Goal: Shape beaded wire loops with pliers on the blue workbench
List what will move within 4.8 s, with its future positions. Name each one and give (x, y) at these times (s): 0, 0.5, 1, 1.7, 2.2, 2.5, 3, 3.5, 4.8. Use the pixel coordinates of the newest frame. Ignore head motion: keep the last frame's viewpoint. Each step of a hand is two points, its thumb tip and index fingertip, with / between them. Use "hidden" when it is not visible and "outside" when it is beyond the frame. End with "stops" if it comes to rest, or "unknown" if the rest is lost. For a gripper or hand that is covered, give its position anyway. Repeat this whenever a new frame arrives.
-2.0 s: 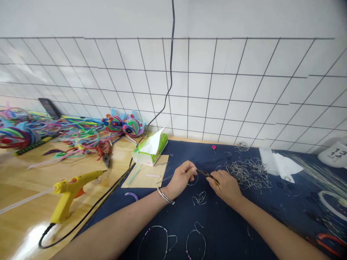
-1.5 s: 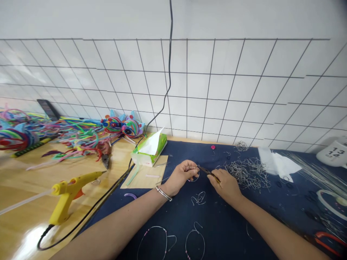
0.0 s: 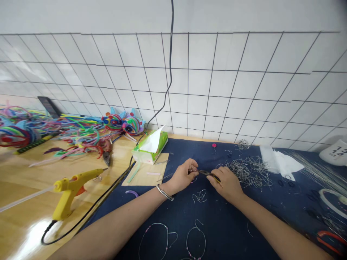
left hand: (198, 173)/(198, 169) (199, 173)/(199, 167) (198, 168)/(197, 168) (199, 169)/(197, 169) (197, 166)/(196, 169) (195, 166)/(196, 168) (194, 164)/(195, 168) (197, 166)/(197, 168) (199, 169)/(200, 169)

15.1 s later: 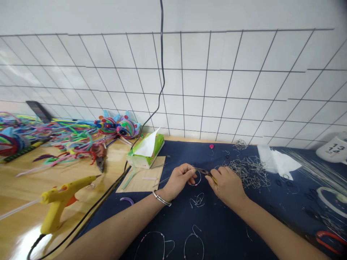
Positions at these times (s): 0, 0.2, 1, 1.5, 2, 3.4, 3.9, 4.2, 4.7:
right hand: (210, 177)/(214, 177) (210, 177)/(214, 177) (210, 176)/(213, 177) (210, 176)/(214, 177) (210, 176)/(214, 177) (210, 177)/(214, 177) (210, 178)/(214, 179) (210, 176)/(213, 177) (209, 177)/(212, 184)

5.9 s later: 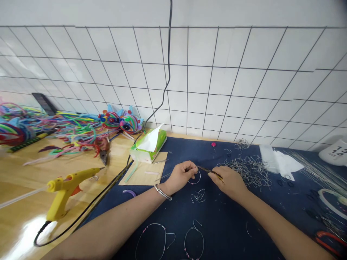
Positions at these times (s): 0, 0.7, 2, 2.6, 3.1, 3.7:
beaded wire loop: (194, 176) (195, 175) (193, 174) (193, 172) (191, 170) (192, 169)
left hand: (198, 169)/(197, 172) (197, 167)/(199, 171) (195, 165)/(197, 169) (196, 163)/(197, 167) (195, 163)/(197, 167) (198, 167)/(197, 164)

